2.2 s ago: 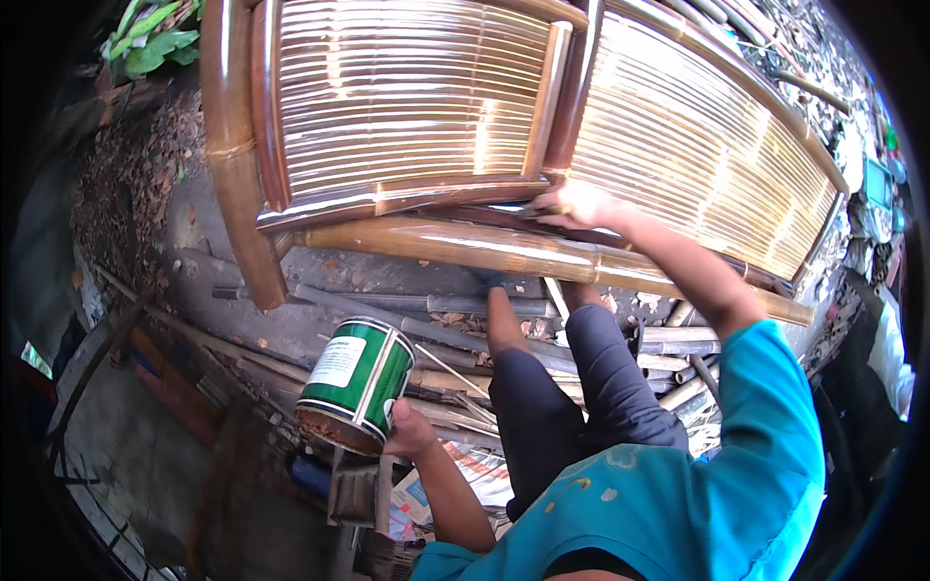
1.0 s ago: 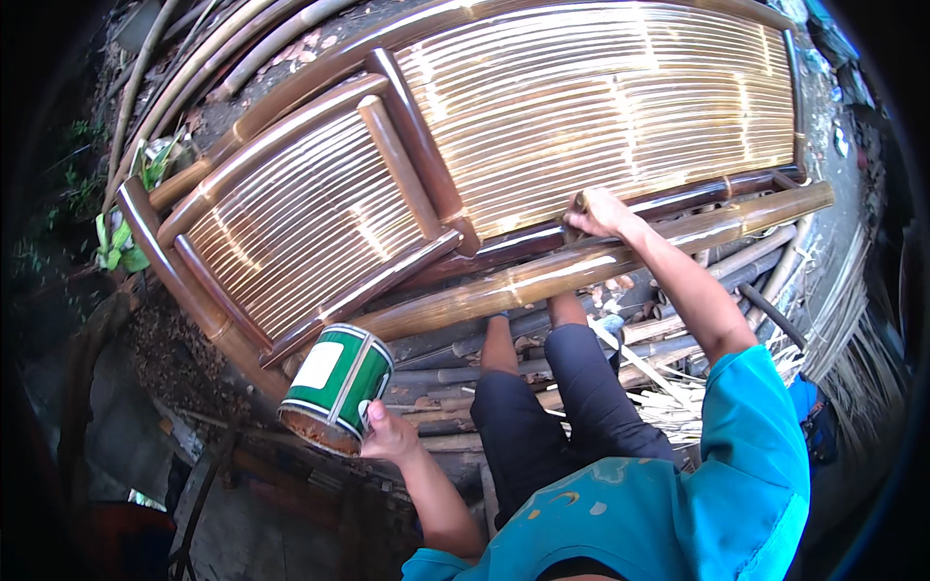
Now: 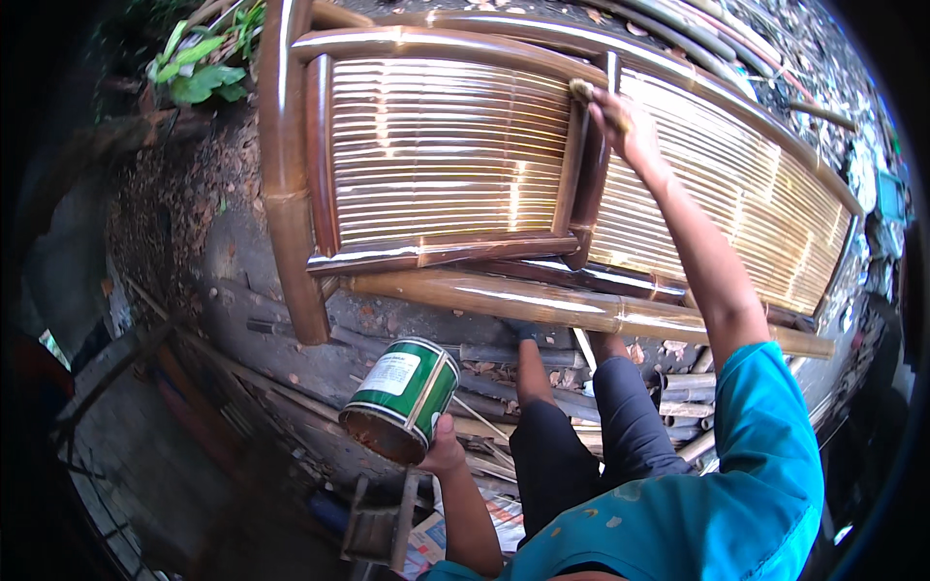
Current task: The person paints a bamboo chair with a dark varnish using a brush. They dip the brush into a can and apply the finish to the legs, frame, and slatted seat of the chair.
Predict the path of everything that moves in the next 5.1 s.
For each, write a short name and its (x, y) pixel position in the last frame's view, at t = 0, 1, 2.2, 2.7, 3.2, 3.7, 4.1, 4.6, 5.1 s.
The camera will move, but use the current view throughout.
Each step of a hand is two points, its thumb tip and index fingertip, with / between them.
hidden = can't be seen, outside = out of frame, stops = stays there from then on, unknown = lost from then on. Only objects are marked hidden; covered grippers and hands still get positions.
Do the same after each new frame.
green varnish can with white label: (400, 399) (371, 421) (347, 431) (362, 435) (384, 448) (393, 451) (401, 458) (403, 431) (465, 402)
paintbrush with wooden handle: (599, 106) (369, 106) (349, 214) (347, 329) (377, 307) (422, 248) (431, 248) (585, 242) (762, 342)
left hand: (440, 418)/(377, 407) (407, 430)/(352, 422) (376, 435)/(333, 431) (396, 440)/(343, 441) (415, 448)/(370, 450) (420, 453)/(379, 459) (427, 459)/(387, 466) (433, 440)/(390, 433) (503, 432)/(431, 401)
right hand: (593, 121)/(591, 109) (338, 131)/(350, 131) (345, 221)/(348, 220) (357, 335)/(339, 332) (395, 315)/(366, 316) (430, 248)/(404, 256) (427, 256)/(423, 244) (575, 237)/(582, 241) (753, 327)/(751, 330)

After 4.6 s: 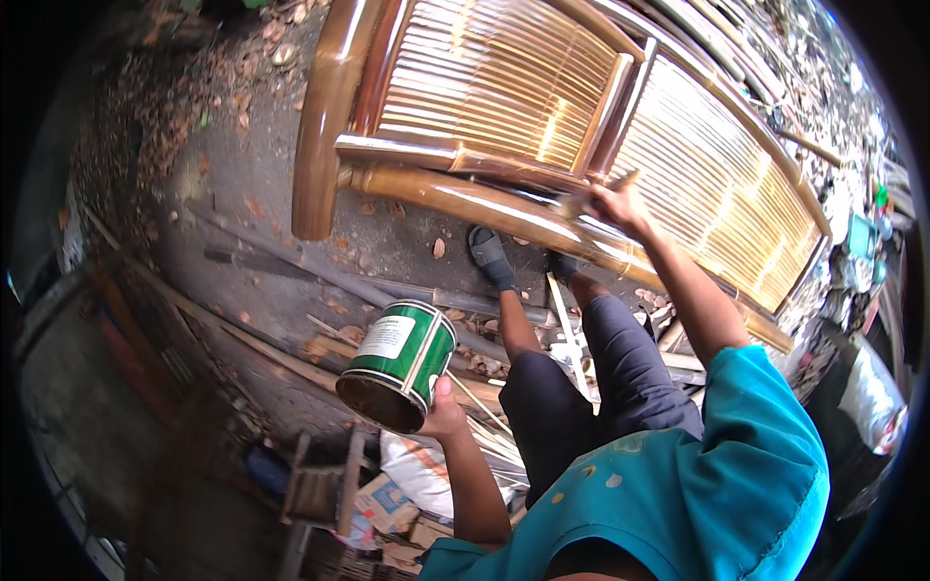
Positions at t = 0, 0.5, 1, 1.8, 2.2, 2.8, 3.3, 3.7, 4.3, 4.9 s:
green varnish can with white label: (397, 366) (508, 324) (658, 281) (546, 291) (501, 286) (548, 227) (737, 230) (790, 302) (845, 362) (848, 420)
paintbrush with wooden handle: (597, 195) (740, 330) (711, 274) (684, 260) (578, 199) (665, 292) (756, 356) (752, 334) (790, 366) (695, 328)
left hand: (437, 378)/(377, 369) (549, 364)/(465, 320) (677, 337)/(625, 266) (592, 354)/(494, 305) (552, 359)/(456, 297) (584, 286)/(492, 211) (727, 286)/(733, 193) (770, 339)/(806, 280) (834, 389)/(852, 348) (828, 438)/(858, 413)
right hand: (589, 188)/(594, 194) (734, 313)/(731, 316) (710, 267)/(707, 274) (678, 272)/(682, 270) (570, 197)/(583, 205) (665, 286)/(669, 281) (754, 341)/(754, 338) (755, 334)/(752, 326) (791, 363)/(791, 357) (693, 334)/(692, 325)

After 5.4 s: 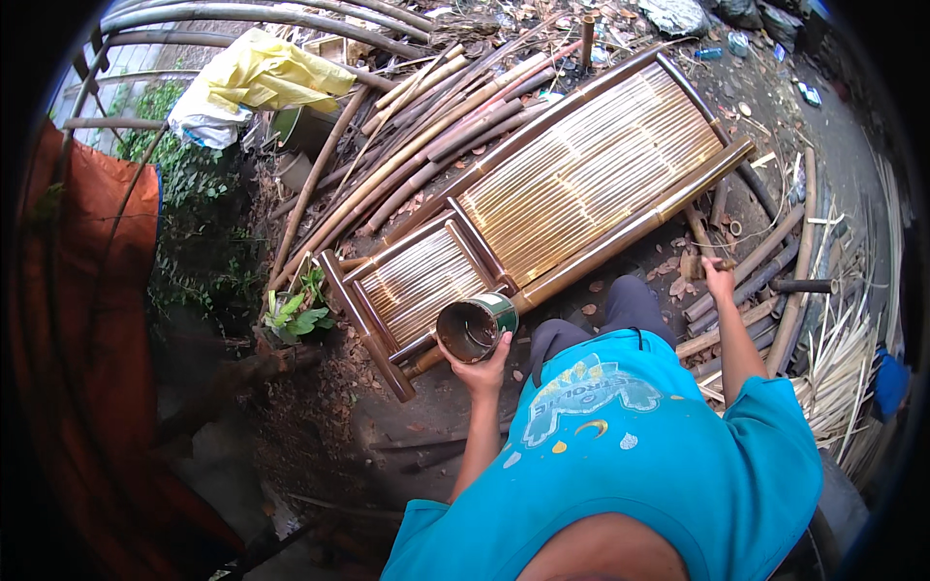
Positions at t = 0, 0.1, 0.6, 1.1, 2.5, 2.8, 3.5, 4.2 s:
green varnish can with white label: (477, 327) (474, 334) (506, 309) (512, 353) (400, 416) (391, 416) (372, 403) (356, 371)
paintbrush with wooden handle: (706, 264) (722, 287) (723, 285) (687, 182) (391, 407) (355, 418) (395, 378) (475, 285)
left hand: (506, 335)/(444, 322) (504, 339)/(443, 330) (542, 312)/(479, 304) (551, 336)/(479, 364) (428, 410)/(375, 426) (417, 414)/(368, 422) (393, 411)/(352, 396) (369, 377)/(341, 373)
right hand: (704, 258)/(707, 260) (715, 280)/(720, 282) (714, 285)/(720, 286) (677, 182)/(682, 176) (394, 414)/(388, 403) (357, 425)/(355, 419) (396, 363)/(396, 365) (466, 285)/(470, 280)

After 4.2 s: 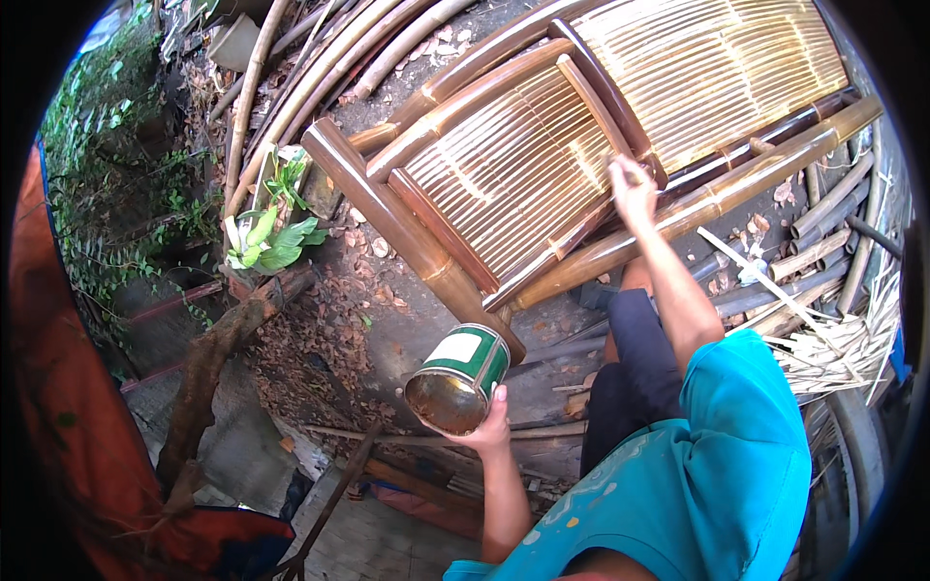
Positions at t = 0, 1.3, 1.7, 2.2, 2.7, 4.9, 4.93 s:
green varnish can with white label: (458, 378) (456, 385) (453, 387) (462, 397) (461, 392) (450, 369) (450, 371)
paintbrush with wooden handle: (625, 170) (540, 99) (452, 193) (479, 239) (450, 195) (563, 40) (554, 37)
left hand: (496, 388)/(424, 387) (488, 392)/(435, 397) (485, 395)/(434, 398) (495, 403)/(441, 407) (496, 399)/(443, 400) (486, 374)/(428, 383) (485, 375)/(428, 385)
right hand: (610, 168)/(611, 160) (535, 95)/(537, 91) (446, 202)/(441, 193) (479, 238)/(473, 234) (450, 205)/(444, 197) (553, 48)/(559, 41) (544, 49)/(551, 41)

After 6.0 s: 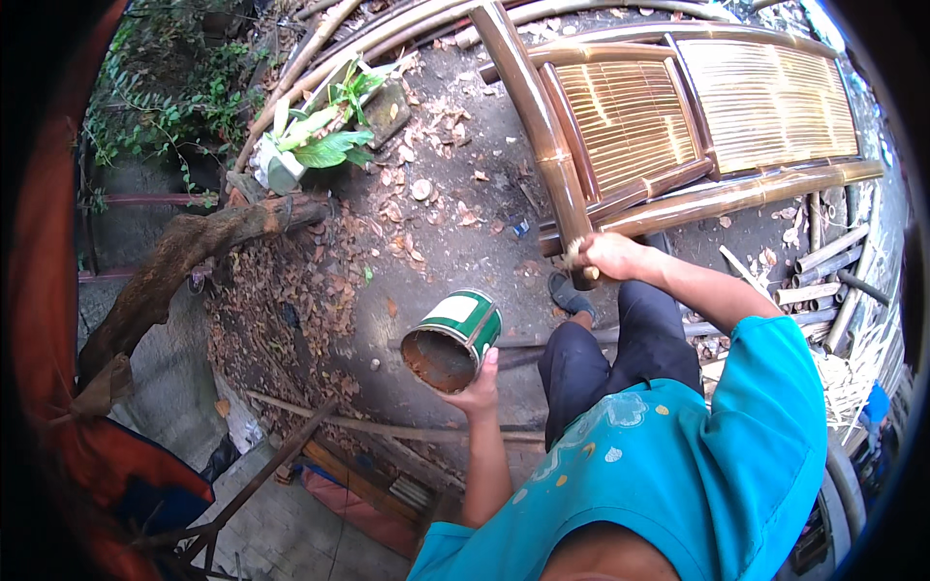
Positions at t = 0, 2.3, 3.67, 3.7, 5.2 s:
green varnish can with white label: (450, 341) (886, 333) (794, 101) (791, 102) (750, 117)
paintbrush with wooden handle: (578, 254) (891, 341) (783, 75) (788, 73) (754, 134)
left hand: (489, 352)/(418, 344) (866, 345)/(900, 312) (809, 124)/(779, 84) (807, 125)/(776, 86) (773, 136)/(732, 112)
right hand: (578, 249)/(568, 248) (893, 340)/(888, 340) (781, 75)/(776, 70) (789, 73)/(784, 69) (754, 136)/(752, 130)

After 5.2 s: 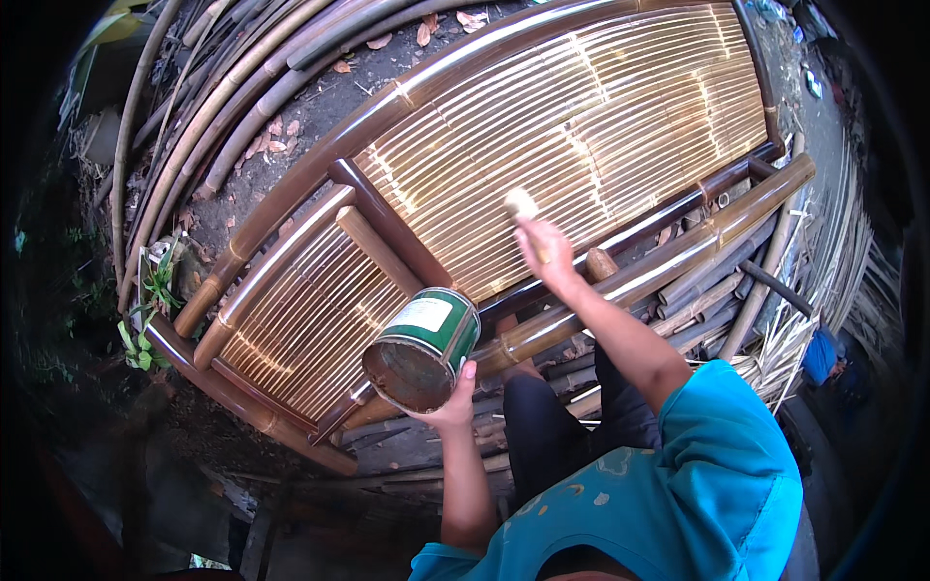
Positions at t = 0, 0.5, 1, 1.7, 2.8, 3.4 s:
green varnish can with white label: (421, 349) (431, 339) (433, 348) (413, 377) (597, 315) (719, 296)
paintbrush with wooden handle: (530, 227) (618, 114) (627, 111) (479, 281) (789, 203) (772, 307)
left hand: (469, 367)/(383, 361) (478, 357)/(390, 349) (485, 362)/(392, 354) (461, 388)/(373, 392) (632, 340)/(558, 283) (711, 325)/(723, 261)
right hand: (529, 232)/(526, 220) (603, 120)/(603, 112) (622, 108)/(624, 104) (475, 273)/(473, 266) (790, 200)/(782, 182) (769, 321)/(761, 294)

